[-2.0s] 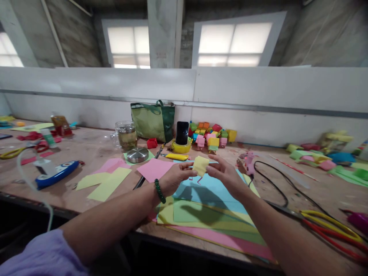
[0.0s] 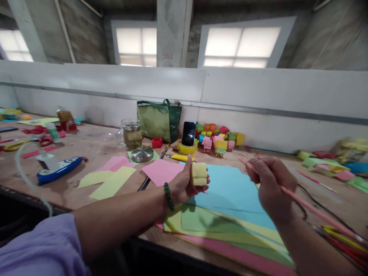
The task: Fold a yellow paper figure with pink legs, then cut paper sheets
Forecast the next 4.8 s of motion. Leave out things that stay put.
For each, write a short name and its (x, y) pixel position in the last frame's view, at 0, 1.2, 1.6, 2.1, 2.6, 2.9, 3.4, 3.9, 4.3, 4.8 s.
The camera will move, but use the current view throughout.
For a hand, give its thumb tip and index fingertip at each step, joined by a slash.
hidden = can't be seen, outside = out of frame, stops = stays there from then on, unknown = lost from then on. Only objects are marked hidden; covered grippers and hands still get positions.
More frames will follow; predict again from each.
pink striped pencil: (290, 195) (244, 209) (241, 209) (246, 209) (250, 209) stops
left hand: (189, 155)/(207, 170) (192, 159)/(210, 177) (194, 159)/(209, 177) (193, 157)/(210, 176) (192, 157)/(210, 173) stops
right hand: (250, 166)/(250, 169) (213, 182)/(211, 186) (211, 184)/(209, 187) (212, 182)/(211, 185) (215, 181)/(215, 184) stops

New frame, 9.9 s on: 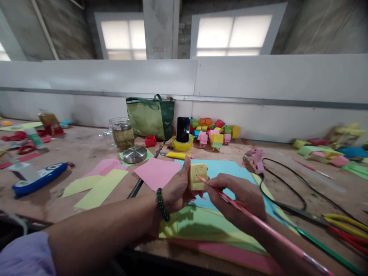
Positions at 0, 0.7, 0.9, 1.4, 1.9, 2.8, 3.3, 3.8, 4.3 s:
pink striped pencil: (250, 217) (259, 213) (261, 217) (258, 213) (261, 218) (256, 214) (257, 214) (257, 216) (264, 215)
right hand: (210, 186)/(209, 191) (214, 181)/(214, 187) (213, 183)/(214, 190) (213, 181)/(211, 186) (215, 183)/(216, 192) (213, 182)/(211, 187) (213, 182)/(212, 188) (212, 183)/(211, 190) (221, 185)/(224, 190)

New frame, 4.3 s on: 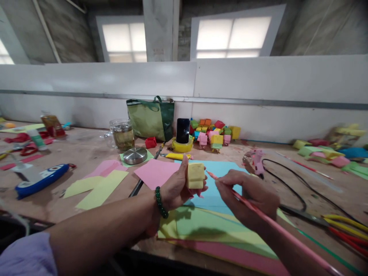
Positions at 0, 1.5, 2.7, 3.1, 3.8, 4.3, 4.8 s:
yellow paper figure with pink legs: (196, 176) (197, 177) (192, 175) (193, 177) (196, 177) (205, 170) (204, 168)
pink striped pencil: (262, 215) (257, 218) (205, 196) stops
left hand: (185, 154)/(205, 169) (187, 154)/(206, 169) (183, 153)/(203, 167) (183, 156)/(204, 170) (184, 153)/(205, 170) (208, 181)/(205, 181) (208, 177)/(206, 173)
right hand: (219, 185)/(222, 190) (218, 186)/(218, 191) (213, 174)/(209, 154) (196, 194)/(198, 163) (203, 174)/(203, 167) (211, 167)/(213, 163) (208, 173)/(211, 160)

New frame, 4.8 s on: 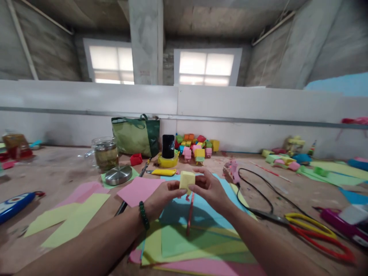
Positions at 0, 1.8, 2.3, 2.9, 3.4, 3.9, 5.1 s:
yellow paper figure with pink legs: (187, 182) (208, 148) (208, 154) (212, 150) (212, 145) (209, 168) (208, 168)
right hand: (190, 186)/(192, 173) (207, 143)/(206, 144) (208, 148)/(207, 149) (211, 146)/(210, 147) (218, 147)/(212, 140) (223, 173)/(220, 158) (217, 182)/(213, 181)

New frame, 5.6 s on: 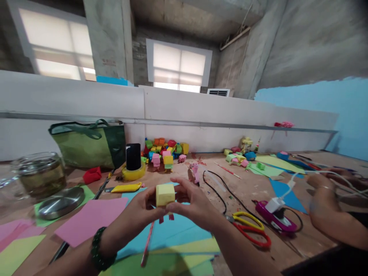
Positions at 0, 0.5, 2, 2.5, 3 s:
yellow paper figure with pink legs: (165, 196) (176, 180) (188, 135) (185, 138) (182, 140)
left hand: (173, 206)/(173, 195) (169, 208)/(166, 191) (154, 226)/(161, 212) (155, 223)/(160, 213) (151, 183)/(153, 178)
right hand: (169, 207)/(169, 182) (176, 184)/(179, 172) (187, 135)/(187, 136) unknown

